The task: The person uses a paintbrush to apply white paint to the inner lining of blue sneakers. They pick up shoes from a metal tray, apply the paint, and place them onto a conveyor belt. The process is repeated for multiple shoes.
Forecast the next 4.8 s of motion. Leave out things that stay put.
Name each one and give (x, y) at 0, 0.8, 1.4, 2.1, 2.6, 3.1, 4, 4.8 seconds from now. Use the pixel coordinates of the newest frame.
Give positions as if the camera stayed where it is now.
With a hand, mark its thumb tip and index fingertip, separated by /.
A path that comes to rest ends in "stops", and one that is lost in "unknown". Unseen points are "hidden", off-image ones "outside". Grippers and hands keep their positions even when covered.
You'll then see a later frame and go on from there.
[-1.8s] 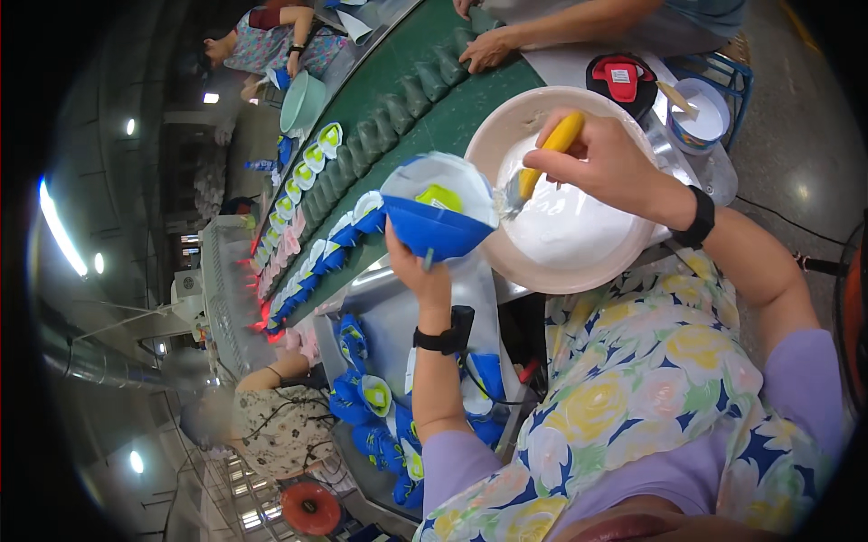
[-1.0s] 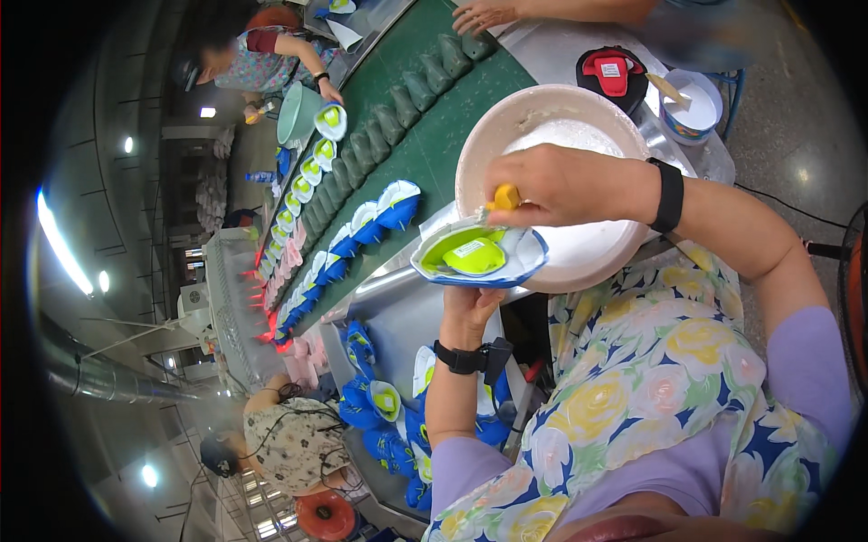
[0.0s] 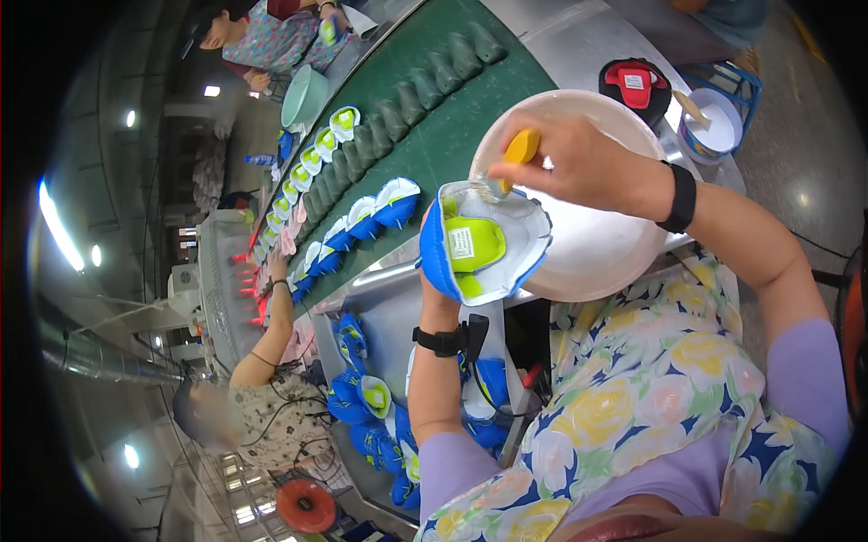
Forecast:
yellow-handled paintbrush: (509, 163) (595, 176) (599, 193) (562, 212) (581, 175) (537, 126) (544, 202) (538, 188)
blue sneaker with white lining: (483, 244) (410, 176) (394, 187) stops
blue sneaker with white lining: hidden (386, 366) (419, 377) (437, 325) (410, 292) (477, 217) (504, 246) (489, 225)
left hand: (437, 224)/(446, 200) (421, 193)/(408, 187) (420, 364)/(399, 365) (426, 309)/(435, 287) (409, 292)/(398, 270) (428, 225)/(427, 196) (460, 225)/(501, 214) (440, 208)/(459, 190)
right hand: (507, 181)/(518, 155) (598, 156)/(605, 151) (596, 169)/(600, 168) (562, 230)/(563, 211) (576, 192)/(575, 171) (526, 136)/(542, 117) (544, 223)/(541, 197) (537, 204)/(540, 183)

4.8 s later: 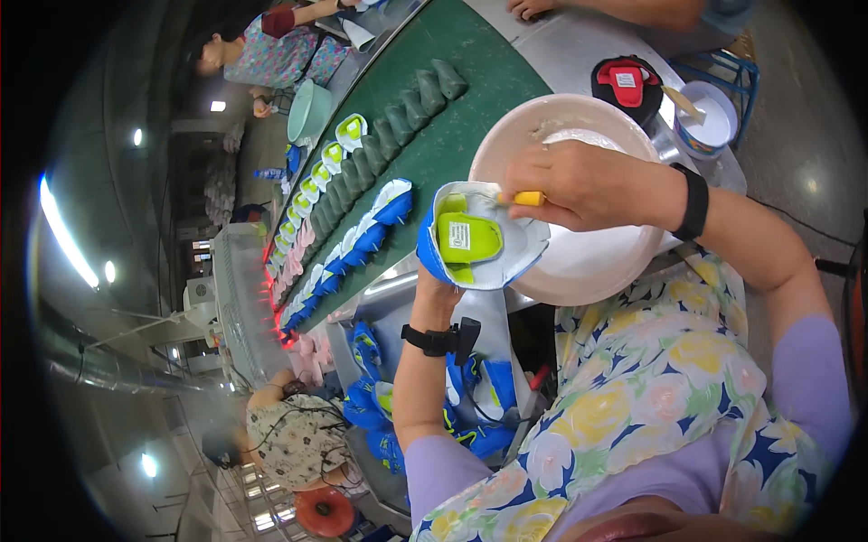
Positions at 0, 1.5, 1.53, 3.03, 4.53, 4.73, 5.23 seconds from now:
yellow-handled paintbrush: (522, 199) (566, 208) (566, 208) (532, 157) (505, 202) (531, 215) (604, 194)
blue sneaker with white lining: (481, 236) (392, 193) stops
blue sneaker with white lining: hidden (421, 341) (421, 337) (467, 237) (489, 271) (460, 240) (399, 164)
left hand: (437, 220)/(456, 201) (456, 344)/(439, 324) (451, 337)/(438, 315) (432, 251)/(424, 225) (439, 242)/(456, 214) (423, 233)/(431, 208) (416, 184)/(405, 177)
right hand: (522, 215)/(524, 194) (568, 197)/(569, 189) (567, 199)/(567, 191) (519, 162)/(544, 146) (514, 220)/(514, 198) (537, 226)/(531, 211) (618, 194)/(615, 183)

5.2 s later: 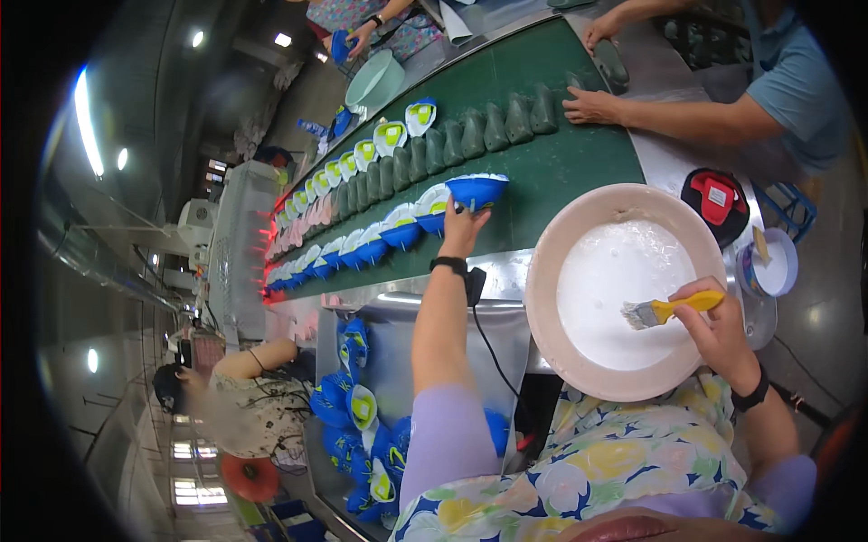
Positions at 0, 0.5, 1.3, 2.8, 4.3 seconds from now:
yellow-handled paintbrush: (670, 308) (672, 304) (662, 311) (662, 309) (639, 306)
blue sneaker with white lining: (476, 191) (452, 219) stops
blue sneaker with white lining: (494, 434) (494, 434) (494, 434) (494, 434) (464, 335)
blue sneaker with white lining: hidden hidden (412, 387) (419, 345) hidden
left hand: (470, 208)/(460, 196) (350, 442)/(324, 442) (360, 404)/(373, 403) (430, 370)/(434, 364) (449, 341)/(446, 315)
right hand: (682, 312)/(683, 301) (693, 297)/(686, 288) (680, 303)/(676, 297) (677, 302)/(674, 297) (634, 315)/(641, 298)

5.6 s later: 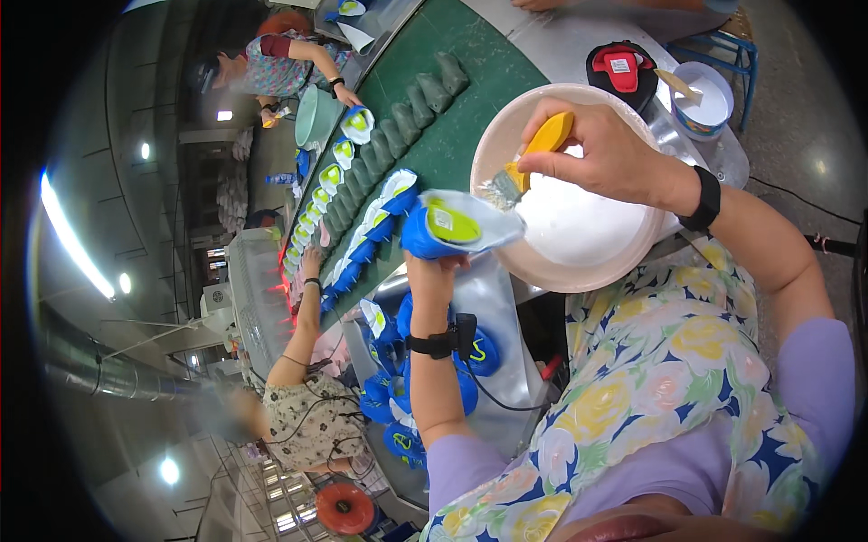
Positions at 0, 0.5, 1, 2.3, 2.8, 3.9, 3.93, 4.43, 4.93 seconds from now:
yellow-handled paintbrush: (529, 159) (509, 196) (508, 188) (528, 228) (525, 157) (517, 179) (514, 194) (528, 168) (529, 187)
blue sneaker with white lining: (458, 226) (487, 246) (492, 244) (416, 187) stops
blue sneaker with white lining: (476, 351) (476, 351) (476, 351) (475, 345) (470, 258) (477, 242) (484, 246) (501, 245) (470, 217)
left hand: (419, 231)/(435, 216) (474, 236)/(507, 228) (447, 222)/(466, 199) (465, 339)/(456, 319) (437, 253)/(443, 231) (444, 231)/(469, 216) (451, 231)/(479, 217) (450, 242)/(476, 219) (433, 213)/(442, 194)
right hand: (527, 169)/(532, 151) (506, 222)/(511, 194) (514, 206)/(511, 186) (535, 234)/(536, 221) (528, 167)/(527, 147) (527, 203)/(520, 179) (525, 219)/(515, 192) (518, 184)/(532, 165) (536, 202)/(531, 185)

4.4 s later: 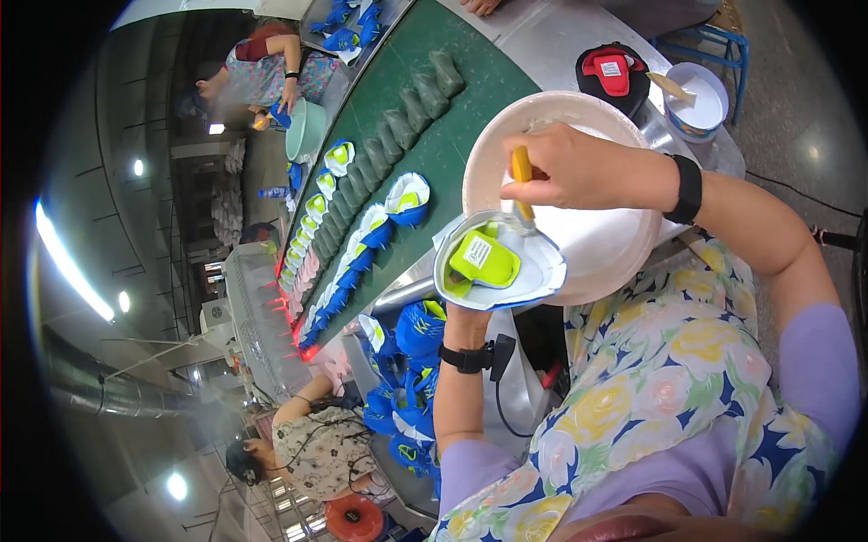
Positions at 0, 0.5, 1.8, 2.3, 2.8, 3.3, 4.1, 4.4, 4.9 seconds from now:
yellow-handled paintbrush: (522, 183) (523, 203) (601, 167) (539, 219) (542, 175) (519, 164) (517, 228) (507, 233) (500, 194)
blue sneaker with white lining: (498, 260) (463, 231) (401, 200) stops
blue sneaker with white lining: hidden hidden (355, 328) (481, 297) (448, 286) (465, 242) (482, 257) (501, 265) (497, 262)
left hand: (445, 258)/(471, 232) (427, 228)/(435, 208) (371, 330)/(361, 321) (497, 323)/(491, 293) (429, 296)/(425, 276) (452, 263)/(437, 235) (457, 254)/(490, 250) (481, 261)/(513, 255) (449, 253)/(473, 229)
right hand: (512, 200)/(527, 180) (532, 218)/(526, 201) (615, 157)/(609, 149) (538, 229)/(541, 214) (547, 188)/(544, 169) (511, 172)/(528, 147) (525, 250)/(512, 228) (506, 257)/(504, 235) (507, 220)/(504, 198)

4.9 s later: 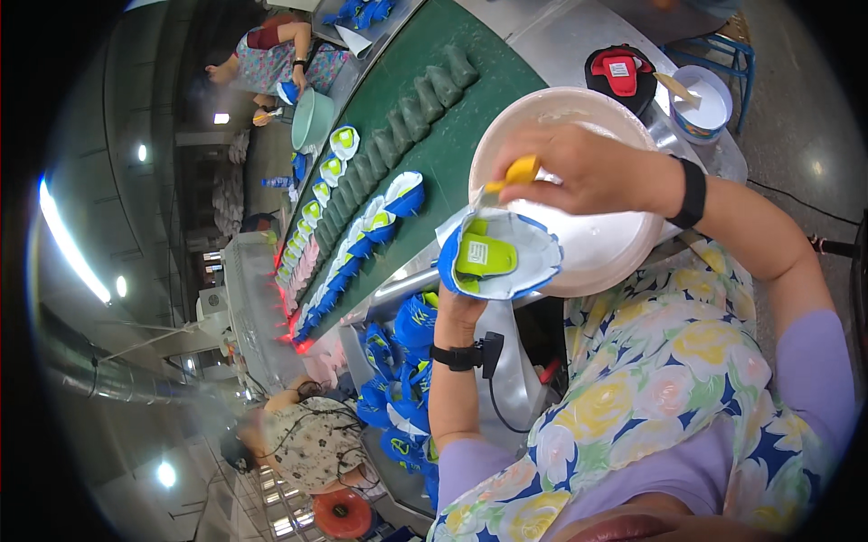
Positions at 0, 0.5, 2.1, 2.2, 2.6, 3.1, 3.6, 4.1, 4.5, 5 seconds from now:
yellow-handled paintbrush: (506, 182) (536, 177) (575, 231) (576, 211) (504, 162) (527, 164) (528, 175) (509, 233) (538, 193) (550, 180)
blue sneaker with white lining: (499, 255) (497, 241) (413, 188) stops
blue sneaker with white lining: (418, 321) (418, 321) (423, 297) (414, 294) (474, 260) (469, 230) (447, 231) (499, 264) (496, 264) (452, 216)
left hand: (452, 244)/(476, 223) (461, 231)/(472, 208) (407, 305)/(398, 288) (402, 305)/(389, 284) (447, 264)/(444, 241) (452, 254)/(431, 228) (421, 247)/(411, 222) (478, 249)/(512, 236) (450, 255)/(469, 228) (435, 227)/(437, 215)
right hand: (512, 207)/(510, 186) (535, 192)/(539, 178) (579, 234)/(574, 226) (581, 218)/(578, 210) (514, 171)/(504, 154) (515, 167)/(538, 151) (521, 181)/(529, 169) (510, 255)/(507, 235) (529, 200)/(531, 185) (556, 196)/(553, 177)

